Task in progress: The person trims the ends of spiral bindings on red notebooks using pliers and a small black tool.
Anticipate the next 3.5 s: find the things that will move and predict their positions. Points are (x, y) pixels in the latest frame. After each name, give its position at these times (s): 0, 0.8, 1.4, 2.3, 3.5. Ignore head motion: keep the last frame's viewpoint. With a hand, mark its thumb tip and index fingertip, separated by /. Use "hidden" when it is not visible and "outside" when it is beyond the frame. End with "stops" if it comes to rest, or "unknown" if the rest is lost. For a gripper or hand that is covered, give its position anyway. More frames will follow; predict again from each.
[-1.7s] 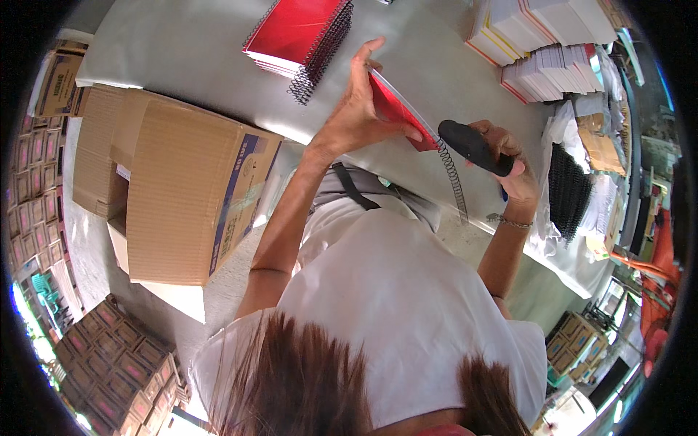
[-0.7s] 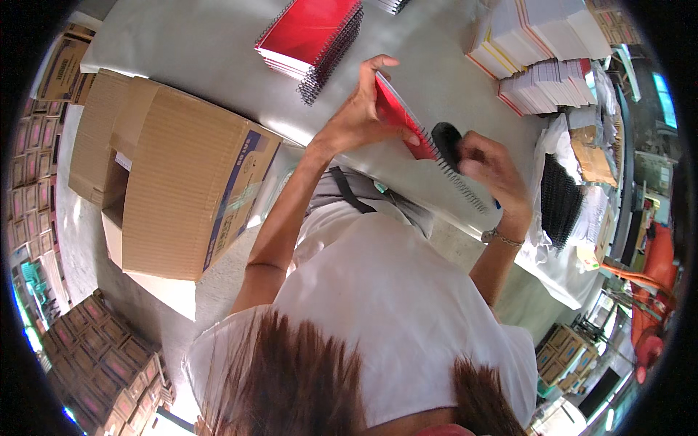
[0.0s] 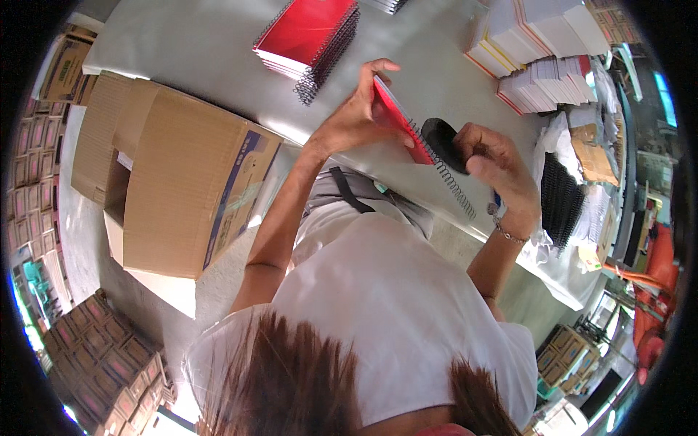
red notebook: (400, 121) (401, 121) (401, 120) (409, 124) (432, 113)
small black pad tool: (444, 144) (451, 129) (428, 104) (442, 87) (462, 85)
blue-handled pliers: (496, 199) (496, 199) (496, 199) (496, 199) (404, 134)
black spiral coil: (437, 163) (426, 149) (422, 144) (423, 131) (436, 99)
left hand: (409, 146)/(393, 67) (407, 151)/(397, 70) (408, 151)/(399, 72) (414, 138)/(399, 71) (393, 108)/(397, 99)
right hand: (467, 162)/(468, 159) (488, 142)/(475, 149) (431, 121)/(441, 128) (441, 103)/(447, 97) (388, 152)/(410, 119)

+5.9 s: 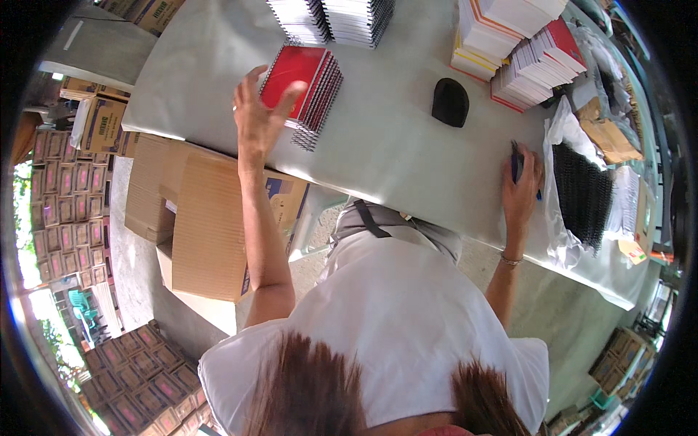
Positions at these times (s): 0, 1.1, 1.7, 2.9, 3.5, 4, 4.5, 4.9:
red notebook: (565, 41) (524, 94) (401, 130) (402, 134) (400, 133) (403, 128) stops
black spiral coil: hidden hidden hidden (481, 152) (466, 151) (480, 147) (469, 136) (469, 138)
left hand: (304, 88)/(263, 68) (463, 108)/(450, 67) (416, 143)/(413, 123) (440, 149)/(423, 132) (439, 152)/(422, 132) (418, 133)/(421, 109) (413, 130)/(407, 116) (416, 135)/(407, 117)
right hand: (509, 158)/(522, 145) (518, 144)/(532, 128) (552, 161)/(564, 149) (468, 150)/(469, 142) (451, 152)/(452, 143) (449, 140)/(456, 135) (448, 137)/(452, 123) (451, 139)/(452, 130)

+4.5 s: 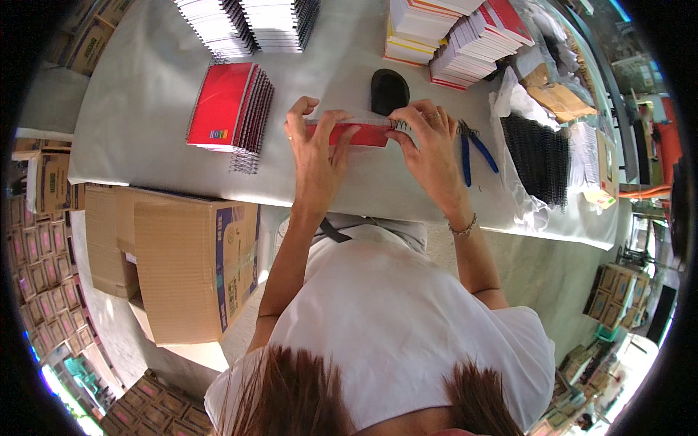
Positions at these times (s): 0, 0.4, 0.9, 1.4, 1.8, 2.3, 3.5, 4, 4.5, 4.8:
red notebook: (348, 133) (347, 135) (346, 133) (345, 132) (346, 134) (341, 142) (345, 143) (339, 146) stops
small black pad tool: (389, 92) (389, 92) (389, 92) (389, 92) (389, 92) (385, 105) (399, 142) (381, 156) (368, 142) (368, 139)
black spiral coil: (414, 126) (416, 129) (421, 131) (417, 131) (413, 142) (414, 176) (410, 168) (398, 186) (387, 182) (385, 175)
left hand: (355, 131)/(347, 119) (359, 136)/(347, 120) (361, 133)/(338, 118) (358, 136)/(338, 120) (349, 141)/(336, 121) (364, 157)/(311, 101) (359, 161)/(314, 100) (357, 167)/(314, 102) (352, 167)/(318, 110) (353, 168)/(318, 110)
right hand: (392, 132)/(395, 117) (396, 133)/(396, 124) (389, 135)/(393, 122) (391, 133)/(395, 123) (388, 138)/(387, 126) (391, 123)/(388, 87) (396, 147)/(383, 130) (386, 161)/(372, 136) (368, 157)/(365, 133) (357, 144)/(365, 121)

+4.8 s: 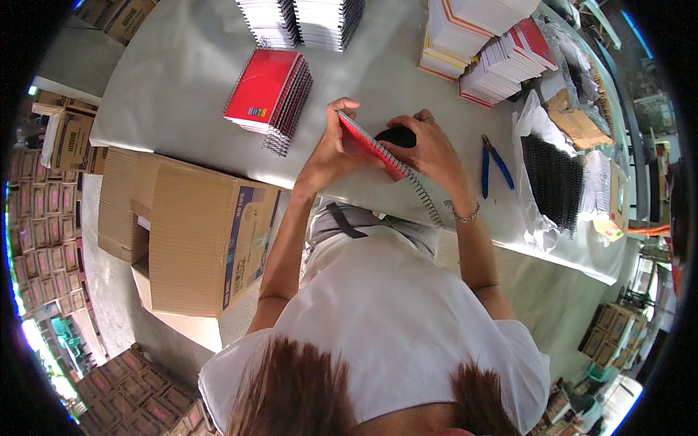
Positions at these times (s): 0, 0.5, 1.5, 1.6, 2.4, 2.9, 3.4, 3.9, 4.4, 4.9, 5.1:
red notebook: (371, 146) (375, 147) (378, 144) (379, 141) (370, 136) (382, 136) (384, 142) stops
small black pad tool: (397, 138) (393, 139) (390, 117) (393, 114) (403, 123) (414, 108) (402, 122) (399, 123) (414, 114) (400, 126) (397, 121)
black spiral coil: (409, 174) (417, 173) (409, 139) (411, 136) (423, 141) (434, 143) (432, 149) (427, 158) (429, 150) (425, 158) (420, 151)
left hand: (379, 164)/(354, 105) (376, 154)/(353, 114) (365, 133)/(357, 117) (365, 133)/(356, 117) (364, 128)/(357, 115) (370, 135)/(354, 112) (370, 139)/(355, 111) (365, 140)/(356, 117) stops
right hand: (387, 141)/(396, 122) (411, 118)/(391, 125) (398, 111)/(392, 98) (396, 108)/(393, 96) (399, 152)/(374, 121) (417, 114)/(395, 89) (407, 132)/(382, 115) (404, 130)/(380, 108) (420, 114)/(396, 101) (399, 129)/(376, 115) (394, 121)/(374, 110)

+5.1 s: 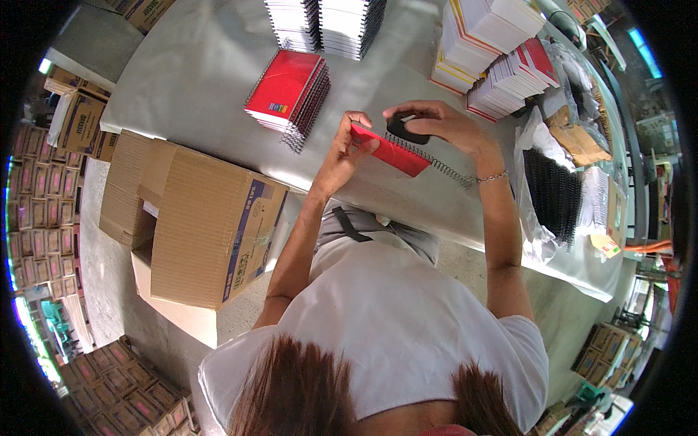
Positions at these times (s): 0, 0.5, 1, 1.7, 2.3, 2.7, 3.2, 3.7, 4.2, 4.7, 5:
red notebook: (390, 149) (392, 148) (390, 146) (393, 151) (397, 154) (397, 152) (396, 153) (398, 145) (400, 142) (409, 142) (407, 142)
small black pad tool: (408, 128) (414, 112) (424, 117) (412, 122) (408, 128) (401, 113) (402, 120) (446, 98) stops
blue-handled pliers: (493, 172) (493, 172) (493, 172) (493, 172) (493, 172) (493, 172) (493, 172) (493, 172) (495, 171) (385, 163) (382, 166)
black spiral coil: (428, 157) (430, 150) (422, 139) (434, 151) (421, 158) (422, 151) (410, 147) (411, 134) stops
left hand: (377, 144)/(368, 126) (379, 140)/(368, 123) (378, 140)/(370, 124) (380, 143)/(371, 130) (380, 147)/(373, 131) (381, 145)/(374, 122) (381, 147)/(373, 111) (383, 139)/(378, 121) (377, 131)/(372, 126) (370, 141)/(371, 134) (368, 142)/(370, 135)
right hand: (405, 127)/(387, 117) (402, 125)/(397, 96) (413, 138)/(409, 102) (402, 129)/(389, 118) (394, 137)/(393, 128) (395, 108)/(399, 109) (388, 128)/(396, 122) (447, 102)/(461, 81) (484, 179)/(502, 163) (374, 186)/(390, 149) (371, 190)/(386, 151)

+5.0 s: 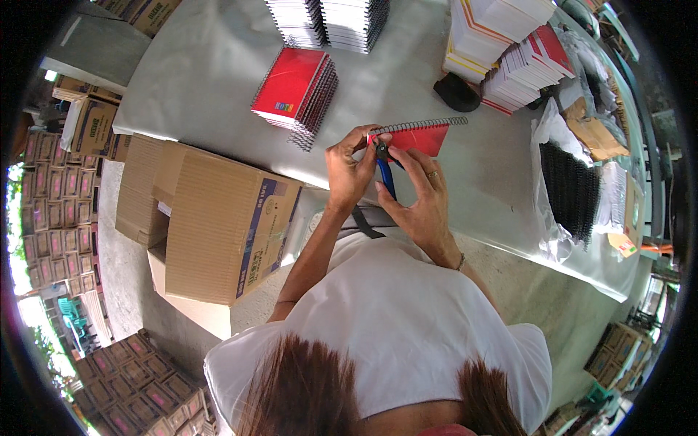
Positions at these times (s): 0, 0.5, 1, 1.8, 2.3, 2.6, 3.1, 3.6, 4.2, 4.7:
red notebook: (413, 140) (407, 137) (375, 136) (291, 87) (300, 75) stops
red notebook: (554, 49) (554, 49) (554, 49) (554, 49) (554, 49) (554, 49) (554, 49) (551, 48) (515, 110) (408, 122)
blue-handled pliers: (386, 167) (389, 177) (444, 166) (497, 153) (496, 153) (496, 152) (509, 156) stops
black spiral coil: (419, 124) (410, 118) (383, 109) (311, 89) stops
left hand: (378, 138)/(380, 130) (374, 142)/(374, 130) (358, 128)/(352, 118) (316, 47)/(333, 52) (332, 96)/(296, 44) (323, 99)/(301, 47) (323, 101)/(299, 45) (413, 81)/(402, 22) (491, 95)/(500, 87) (392, 121)/(407, 112)
right hand: (382, 187)/(395, 147) (380, 190)/(389, 156) (443, 167)/(441, 146) (486, 155)/(497, 138) (485, 155)/(496, 139) (485, 155)/(496, 138) (547, 88)/(561, 74) (549, 69)/(554, 57) (522, 164)/(528, 149) (577, 180)/(588, 176)

